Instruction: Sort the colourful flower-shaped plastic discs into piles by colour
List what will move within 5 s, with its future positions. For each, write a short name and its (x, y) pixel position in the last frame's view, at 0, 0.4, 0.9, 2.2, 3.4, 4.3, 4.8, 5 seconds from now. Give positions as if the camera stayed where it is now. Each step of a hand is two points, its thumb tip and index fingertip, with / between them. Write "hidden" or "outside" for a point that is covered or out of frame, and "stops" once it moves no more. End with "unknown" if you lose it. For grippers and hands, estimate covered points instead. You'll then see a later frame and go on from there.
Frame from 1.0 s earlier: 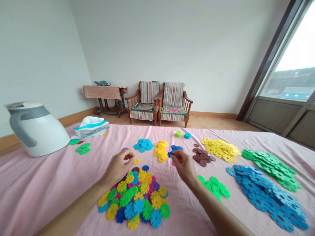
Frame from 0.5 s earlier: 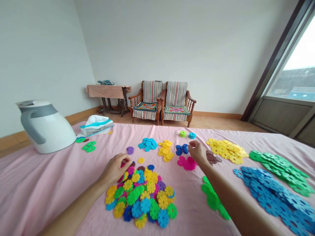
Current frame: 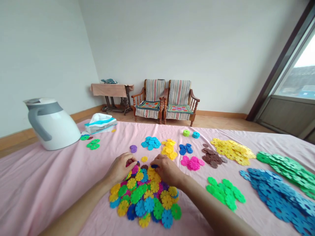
dark blue flower disc: (155, 166) (166, 159) (191, 142) (200, 137) stops
dark blue flower disc: hidden hidden hidden (142, 165) (147, 166) (181, 146) (185, 145) hidden
left hand: (137, 162)/(137, 164) (138, 163)/(138, 165) (138, 163)/(140, 165) (139, 164)/(141, 166) (144, 169)/(146, 165) (177, 145)/(178, 144) (160, 154)/(160, 155) (148, 154)/(147, 155)
right hand: (160, 169)/(148, 168) (167, 159)/(163, 159) (198, 144)/(195, 139) (144, 171)/(144, 166) (179, 175)/(176, 177) (183, 172)/(179, 173) (192, 159)/(189, 160) (205, 143)/(203, 142)

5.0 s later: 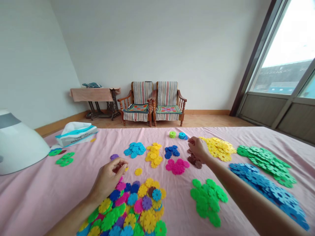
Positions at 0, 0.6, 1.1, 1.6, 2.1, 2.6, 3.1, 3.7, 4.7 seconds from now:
dark blue flower disc: (186, 138) (186, 138) (180, 142) hidden hidden hidden hidden hidden hidden
dark blue flower disc: (135, 188) (135, 188) (135, 188) (135, 188) (134, 192) (174, 149) hidden hidden hidden
dark blue flower disc: hidden hidden hidden hidden (126, 189) (126, 189) (126, 189) (126, 188) (167, 151)
left hand: (127, 166)/(128, 166) (128, 167)/(129, 167) (126, 165)/(127, 166) (120, 164)/(121, 164) stops
right hand: (190, 144)/(188, 143) (188, 139)/(187, 138) (179, 142)/(177, 143) (139, 188)/(132, 187) (137, 196)/(131, 195) (171, 146)/(171, 145) (141, 176)/(136, 177) (131, 185)/(129, 184) (170, 153)/(168, 154)

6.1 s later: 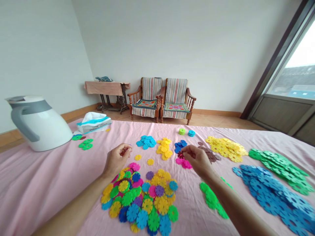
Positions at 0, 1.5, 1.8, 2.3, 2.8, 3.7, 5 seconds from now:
heap of mixed-colour flower discs: (140, 198) (137, 192) (142, 194) (152, 189) (156, 183) (149, 183) (153, 184)
left hand: (132, 149)/(132, 149) (137, 155)/(138, 152) (109, 220)/(126, 170) (145, 211)/(152, 168) (152, 160)/(158, 157) (142, 158)/(142, 161) (143, 146)/(142, 147)
right hand: (184, 153)/(182, 153) (146, 208)/(135, 191) (169, 214)/(162, 174) (165, 201)/(162, 174) (174, 178)/(167, 167) (167, 181)/(163, 179) (179, 168)/(177, 164)

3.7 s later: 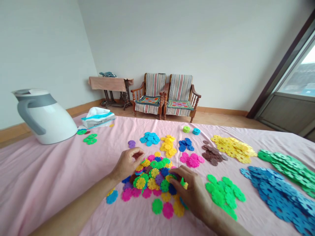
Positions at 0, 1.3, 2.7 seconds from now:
left hand: (146, 155)/(146, 158) (147, 143)/(146, 144) (154, 146)/(161, 147)
right hand: (171, 180)/(168, 177) (184, 167)/(182, 163) (178, 154)/(173, 158)

